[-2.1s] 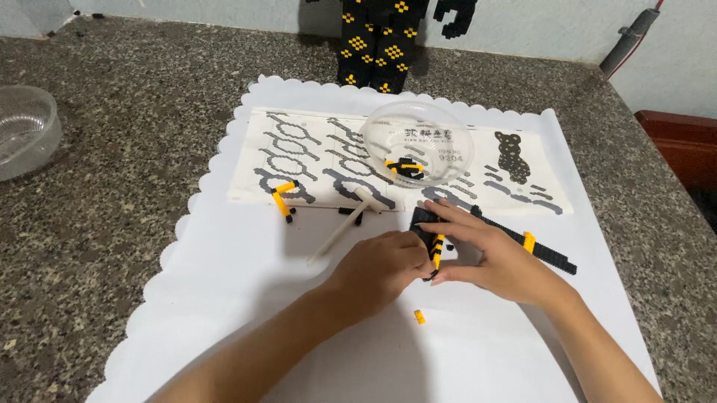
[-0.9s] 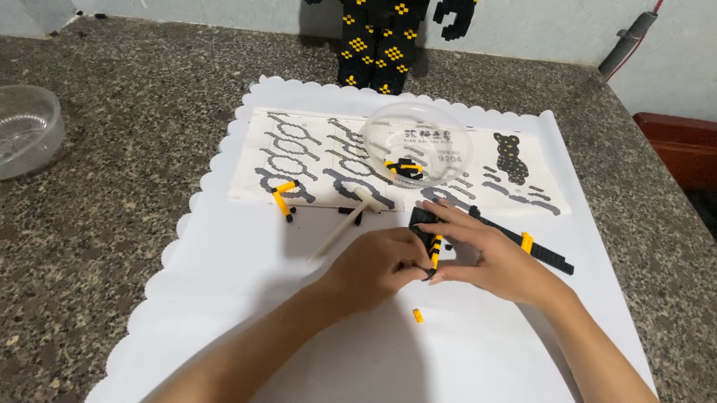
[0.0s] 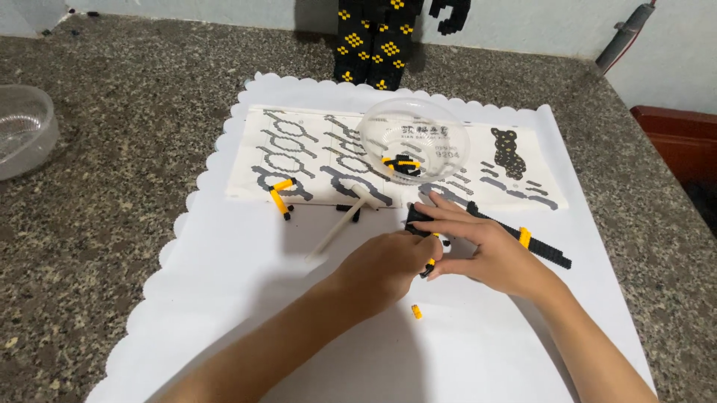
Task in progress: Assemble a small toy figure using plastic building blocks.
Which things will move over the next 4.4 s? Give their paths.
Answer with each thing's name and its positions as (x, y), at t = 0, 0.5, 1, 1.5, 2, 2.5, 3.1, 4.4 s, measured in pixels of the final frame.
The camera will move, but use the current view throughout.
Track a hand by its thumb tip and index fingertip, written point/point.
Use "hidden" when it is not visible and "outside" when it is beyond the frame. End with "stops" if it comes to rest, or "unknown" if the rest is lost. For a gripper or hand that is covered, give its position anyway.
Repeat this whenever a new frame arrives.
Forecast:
white plastic toy hammer: (341, 224) (377, 238) (421, 255) (399, 213) (383, 226) (384, 227) (335, 229) (335, 229)
long black block strip with yellow band: (522, 237) (522, 237) (522, 237) (488, 224) (493, 221) (477, 212) (468, 247) (516, 222)
left hand: (415, 266)/(428, 258) (361, 220)/(356, 206) (405, 255)/(414, 252) (386, 221)/(396, 213) (378, 223)/(379, 217) (381, 221)/(384, 215) (426, 247)/(432, 236) (385, 238)/(406, 233)
right hand: (424, 280)/(414, 225) (422, 290)/(409, 236) (420, 287)/(412, 220) (457, 247)/(454, 185) (468, 231)/(466, 187) (473, 229)/(473, 182) (434, 253)/(433, 224) (510, 203)/(509, 209)

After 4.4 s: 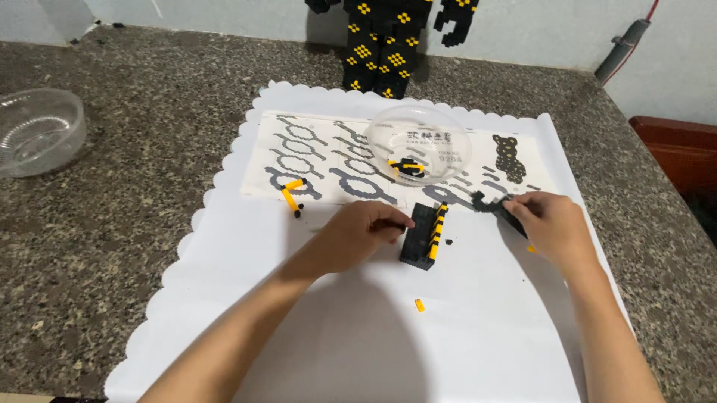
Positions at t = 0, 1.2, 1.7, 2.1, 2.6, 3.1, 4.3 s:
white plastic toy hammer: (345, 221) (345, 221) (345, 221) (345, 221) (345, 221) (385, 223) (406, 247)
small black brick: (395, 225) (414, 257) (416, 259) (420, 259) hidden hidden hidden
left hand: (391, 234)/(411, 231) (412, 256)/(411, 256) (412, 256)/(410, 256) (414, 255)/(409, 257) (406, 254)/(401, 264) (387, 219)/(394, 222) (403, 251)/(412, 246)
right hand: (511, 204)/(510, 211) (433, 275)/(427, 251) (430, 275)/(428, 247) (428, 275)/(426, 247) (426, 274)/(422, 246) (429, 273)/(424, 243) (430, 275)/(421, 236)

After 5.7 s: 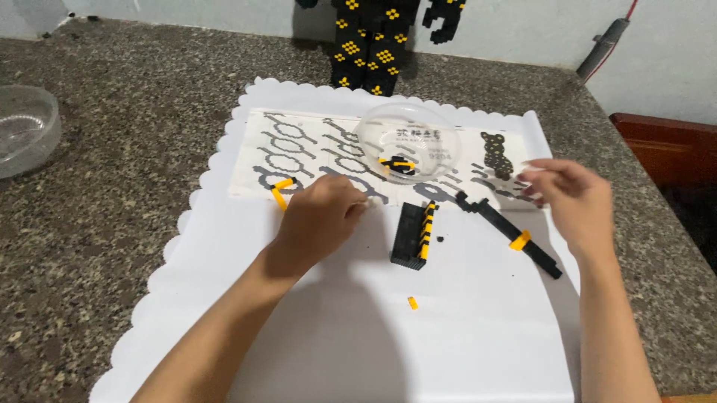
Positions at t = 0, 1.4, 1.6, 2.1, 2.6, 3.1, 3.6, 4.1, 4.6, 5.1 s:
white plastic toy hammer: (369, 203) hidden (313, 238) stops
long black block strip with yellow band: (510, 232) (474, 221) (455, 227) (433, 176) (422, 186) (317, 251) (324, 243) (308, 264) (300, 229) (300, 229)
small black brick: hidden hidden hidden hidden hidden (412, 223) (416, 231) (438, 195) (420, 229) (417, 228)
left hand: (357, 207)/(345, 215) (405, 218)/(406, 196) (407, 224)/(410, 213) (372, 181)/(370, 173) (374, 168)/(365, 155) (408, 232)/(408, 211) (402, 242)/(400, 232) (401, 251)/(403, 235) (409, 225)/(417, 220) (415, 235)/(417, 224)
right hand: (531, 177)/(526, 167) (456, 234)/(455, 186) (438, 240)/(443, 189) (512, 177)/(483, 176) (493, 181)/(470, 178) (421, 230)/(411, 216) (424, 237)/(413, 225) (451, 201)/(441, 187) (425, 241)/(430, 201) (418, 241)/(421, 211)

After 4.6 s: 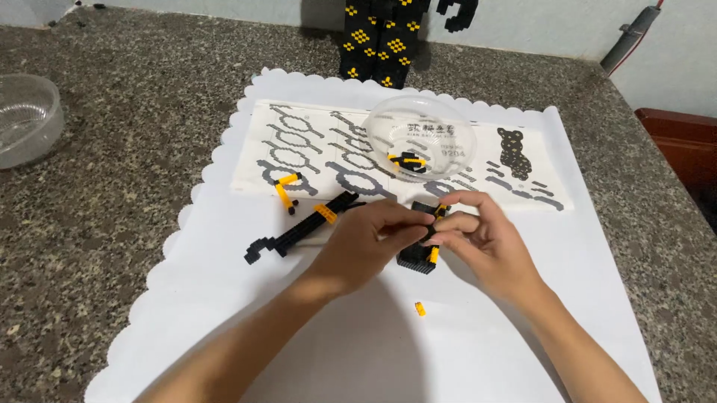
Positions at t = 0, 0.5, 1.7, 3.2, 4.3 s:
small black brick: (429, 232) (426, 231) (431, 240) hidden (399, 239)
left hand: (418, 228)/(427, 222) (424, 239)/(426, 226) (428, 245)/(436, 232) (418, 227)/(431, 223) (398, 245)/(403, 239)
right hand: (434, 245)/(440, 202) (427, 245)/(431, 212) (439, 243)/(433, 221) (473, 222)/(464, 237) (464, 191)/(463, 208)

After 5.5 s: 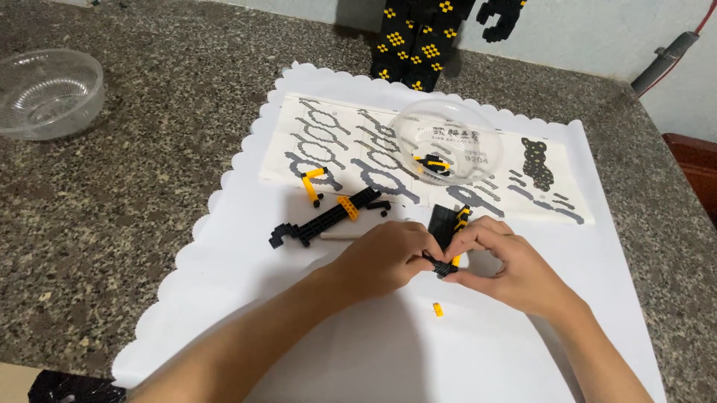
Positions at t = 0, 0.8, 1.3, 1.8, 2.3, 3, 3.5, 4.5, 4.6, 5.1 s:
white plastic toy hammer: (347, 236) (347, 236) (347, 236) (347, 236) (347, 236) (453, 255) (438, 254) (400, 228) (400, 228) (401, 234)
tiny black brick: hidden hidden hidden hidden hidden hidden hidden (481, 227) (481, 226) (488, 212)
left hand: (431, 264)/(434, 259) (429, 260)/(424, 265) (430, 259)/(416, 268) (426, 258)/(416, 271) (406, 231)/(410, 224) (434, 256)/(441, 257) (427, 257)/(434, 254) (397, 235)/(399, 225) (398, 235)/(398, 226) (406, 226)/(406, 222)
right hand: (448, 279)/(447, 255) (447, 281)/(448, 254) (449, 284)/(446, 257) (448, 280)/(446, 254) (449, 279)/(447, 251) (453, 279)/(452, 247) (451, 281)/(448, 247) (486, 236)/(485, 220) (488, 235)/(485, 217) (495, 226)/(493, 206)

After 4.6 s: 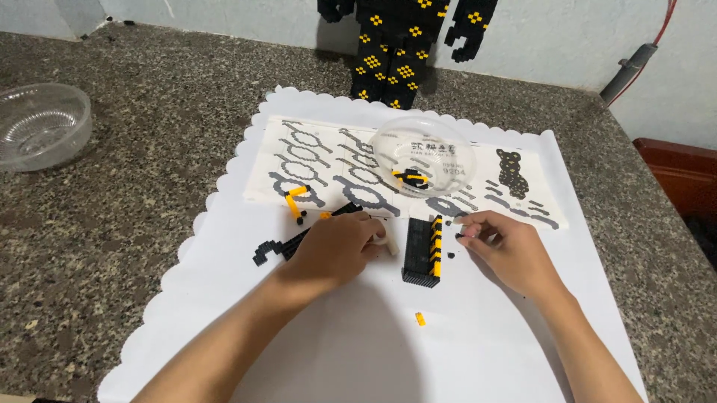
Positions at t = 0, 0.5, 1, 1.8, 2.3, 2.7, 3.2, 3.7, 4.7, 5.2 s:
white plastic toy hammer: (380, 241) (380, 246) (358, 248) stops
long black block strip with yellow band: (298, 241) (298, 241) (298, 241) (298, 241) (298, 241) (298, 241) (298, 241) (298, 241) (298, 241) (347, 213)
short black block piece: (361, 219) (361, 219) (361, 219) (368, 222) (427, 230) (433, 242) (428, 244) (431, 239) (457, 215) (447, 228)
tiny black brick: (459, 235) (464, 221) (460, 233) (457, 235) hidden hidden hidden hidden (461, 237) hidden
left hand: (378, 247)/(379, 239) (385, 238)/(386, 234) (329, 196)/(333, 199) (361, 222)/(362, 213) (410, 234)/(417, 227) (415, 240)/(424, 236) (429, 254)/(429, 238) (424, 253)/(426, 232) (324, 198)/(327, 190) (356, 217)/(361, 201)
right hand: (465, 243)/(462, 226) (471, 234)/(469, 215) (471, 239)/(465, 226) (465, 238)/(462, 225) (440, 255)/(437, 227) (440, 258)/(435, 233) (442, 255)/(442, 228) (447, 251)/(446, 225) (475, 224)/(472, 215) (458, 233)/(455, 220)

